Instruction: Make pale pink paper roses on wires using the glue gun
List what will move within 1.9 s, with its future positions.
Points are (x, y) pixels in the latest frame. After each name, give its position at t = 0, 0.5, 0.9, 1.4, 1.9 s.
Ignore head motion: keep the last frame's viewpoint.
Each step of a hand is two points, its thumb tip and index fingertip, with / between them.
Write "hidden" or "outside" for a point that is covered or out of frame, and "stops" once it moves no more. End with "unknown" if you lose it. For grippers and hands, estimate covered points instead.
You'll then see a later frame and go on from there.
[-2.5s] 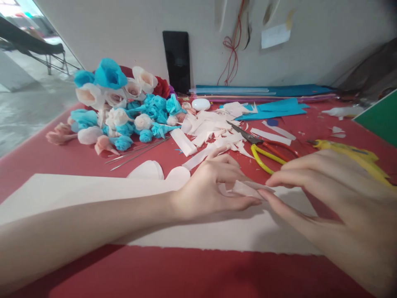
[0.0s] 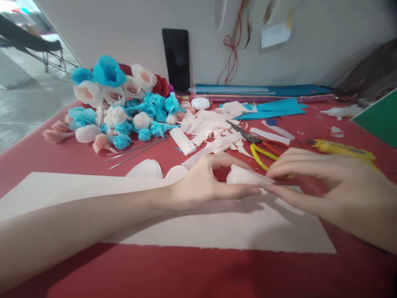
pale pink paper rose on wire: (247, 177) (250, 199) (248, 199) (248, 193) (247, 192)
left hand: (262, 194)/(259, 181) (264, 211)/(259, 211) (267, 210)/(261, 207) (258, 201)/(254, 198) (257, 200)/(253, 198)
right hand: (268, 182)/(270, 188) (263, 195)/(269, 205) (266, 197)/(266, 209) (266, 196)/(268, 199) (266, 192)/(268, 201)

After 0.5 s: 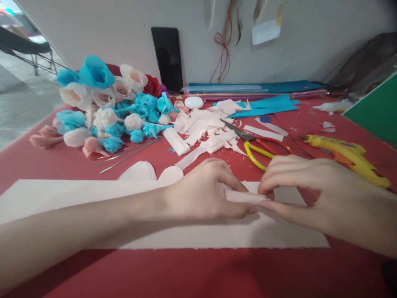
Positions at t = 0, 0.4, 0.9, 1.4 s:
left hand: (257, 209)/(253, 208) (260, 208)/(254, 204) (251, 199)/(248, 196) (251, 198)/(246, 196)

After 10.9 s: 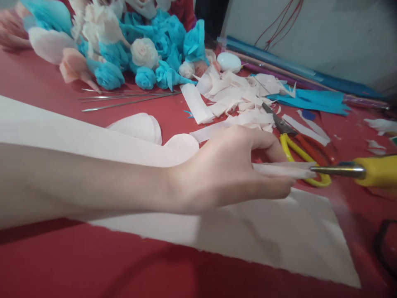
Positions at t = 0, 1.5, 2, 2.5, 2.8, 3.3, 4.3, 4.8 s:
pale pink paper rose on wire: (282, 171) (282, 171) (283, 175) (285, 179) (285, 182) (286, 185) (289, 182) (295, 181)
left hand: (287, 184)/(276, 183) (289, 186)/(278, 185) (296, 190)/(278, 191) (281, 191)/(281, 191) (287, 192)/(284, 189) (302, 197)/(284, 196) (325, 196)/(300, 192) (328, 195)/(308, 194)

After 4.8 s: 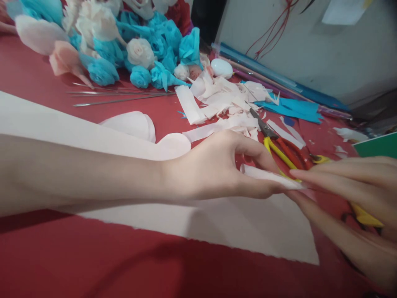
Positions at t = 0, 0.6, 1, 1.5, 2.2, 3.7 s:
pale pink paper rose on wire: (270, 177) (277, 164) (306, 157) (352, 158) hidden hidden
left hand: (292, 188)/(280, 188) (305, 184)/(288, 173) (325, 178)/(304, 170) unknown

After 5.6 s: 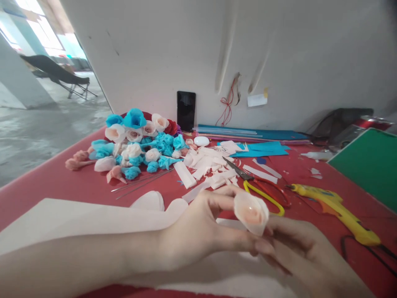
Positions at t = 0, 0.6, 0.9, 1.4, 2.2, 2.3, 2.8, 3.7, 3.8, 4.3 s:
pale pink paper rose on wire: (251, 213) (284, 255) (283, 240) (286, 240) (230, 235) (230, 235) (230, 237) (225, 241) (225, 244) (232, 236)
pale pink paper petal: (177, 206) (177, 206) (177, 206) (178, 207) (179, 207) (179, 208) (180, 208) (181, 211) (180, 211) (157, 200)
left hand: (276, 259)/(270, 244) (274, 238)/(283, 225) (266, 234)/(279, 218) (257, 231)/(279, 220) (181, 204)/(187, 206) (181, 205)/(184, 208) (183, 210)/(183, 212) (176, 213)/(183, 219) (177, 212)/(184, 217) (176, 193)/(180, 185)
right hand: (251, 237)/(255, 253) (262, 225)/(248, 215) (262, 226)/(251, 216) (266, 225)/(259, 218) (245, 226)/(239, 225) (245, 226)/(238, 225) (246, 228)/(237, 226) (246, 227)/(237, 228) (245, 226)/(237, 226) (246, 229)/(241, 225)

